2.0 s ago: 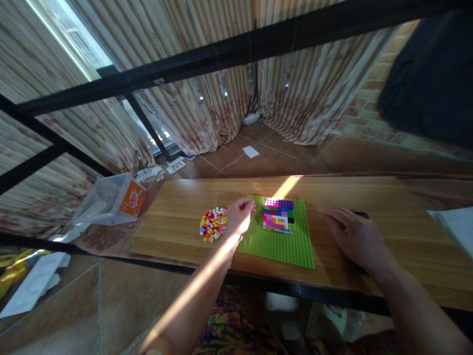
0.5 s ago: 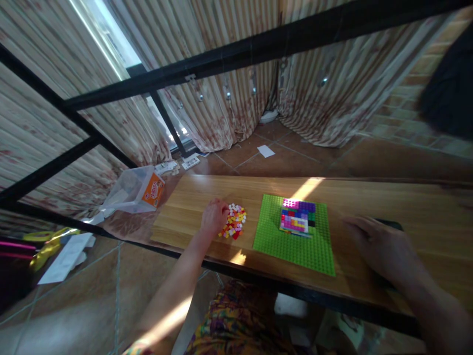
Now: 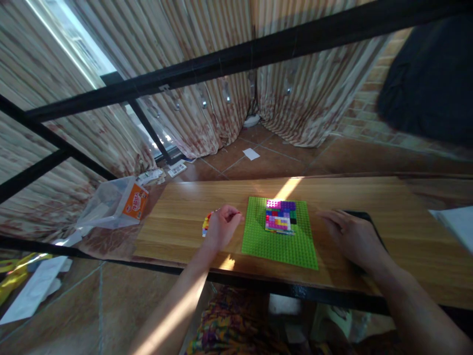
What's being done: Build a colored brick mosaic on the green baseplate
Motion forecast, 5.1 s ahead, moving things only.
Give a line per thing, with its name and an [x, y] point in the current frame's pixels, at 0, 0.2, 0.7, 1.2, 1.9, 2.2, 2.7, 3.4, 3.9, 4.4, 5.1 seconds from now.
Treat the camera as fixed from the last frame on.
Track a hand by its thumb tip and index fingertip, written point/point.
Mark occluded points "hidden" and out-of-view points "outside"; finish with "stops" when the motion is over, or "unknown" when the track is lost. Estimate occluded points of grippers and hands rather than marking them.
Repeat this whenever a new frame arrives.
small red brick: [235, 213] [245, 211] [276, 207] [278, 207] hidden hidden hidden [278, 210] stops
small red brick: hidden hidden hidden hidden hidden hidden [224, 241] [225, 239] [251, 224] [274, 209] [277, 208]

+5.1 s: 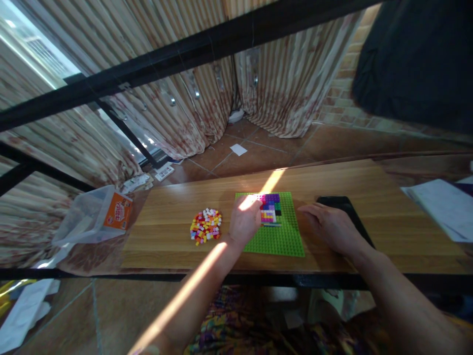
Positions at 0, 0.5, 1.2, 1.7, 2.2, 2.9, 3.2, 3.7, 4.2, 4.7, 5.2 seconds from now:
small red brick: hidden hidden hidden [195, 234] [250, 208] [254, 203] stops
left hand: [258, 210]/[264, 211] [236, 225]/[242, 218] [195, 242]/[199, 237] [197, 236]/[199, 235] [249, 211]/[251, 213] [255, 204]/[255, 204] [254, 201]/[253, 199] [258, 200]/[252, 198] [257, 200]/[253, 200] [204, 227]/[207, 225] [214, 240]/[219, 240]

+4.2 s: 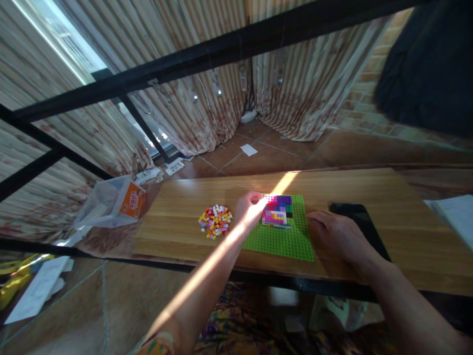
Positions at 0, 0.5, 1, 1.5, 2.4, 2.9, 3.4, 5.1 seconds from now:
small red brick: hidden hidden hidden hidden hidden hidden [214, 217] [262, 203]
left hand: [269, 199]/[264, 199] [214, 221]/[217, 219] [223, 234]/[227, 235] [219, 234]/[222, 231] [225, 228]/[228, 227] [226, 226]/[226, 227] [215, 220]/[219, 218] [261, 205]/[261, 201]

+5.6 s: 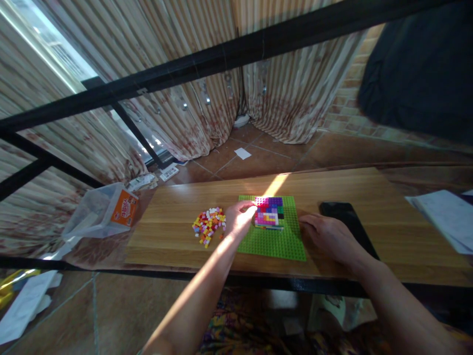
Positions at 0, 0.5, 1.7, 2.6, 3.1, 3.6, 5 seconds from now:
small red brick: hidden hidden hidden hidden [206, 220] [223, 220] [268, 207]
left hand: [256, 207]/[255, 204] [256, 205]/[256, 202] [245, 199]/[244, 199] [203, 226]/[209, 221] [204, 226]/[209, 225] [224, 223]/[228, 218] [264, 212]/[269, 211]

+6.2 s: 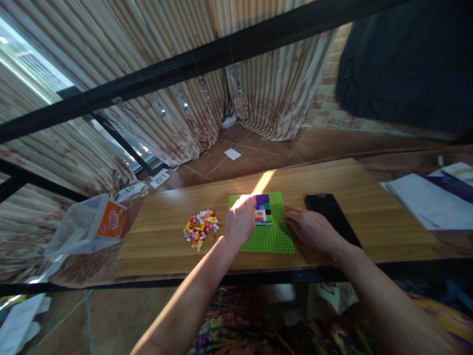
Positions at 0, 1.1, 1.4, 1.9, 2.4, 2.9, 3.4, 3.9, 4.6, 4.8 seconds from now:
left hand: [253, 208]/[256, 209] [248, 208]/[257, 207] [251, 207]/[255, 202] [252, 207]/[257, 200] [252, 208]/[257, 200] [252, 210]/[257, 202] [251, 209]/[256, 198] [257, 211]/[260, 210] stops

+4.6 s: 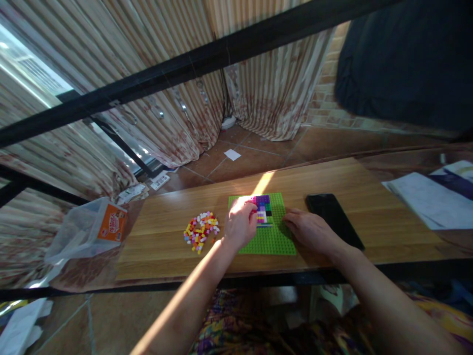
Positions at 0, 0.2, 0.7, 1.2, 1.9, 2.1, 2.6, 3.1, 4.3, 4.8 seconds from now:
left hand: [254, 214]/[258, 211] [255, 214]/[259, 211] [251, 207]/[254, 208] [251, 209]/[256, 212] [255, 208]/[260, 206] [255, 208]/[259, 205] [254, 208]/[258, 201] [253, 209]/[259, 203] [255, 204]/[260, 201] [222, 210]/[225, 203]

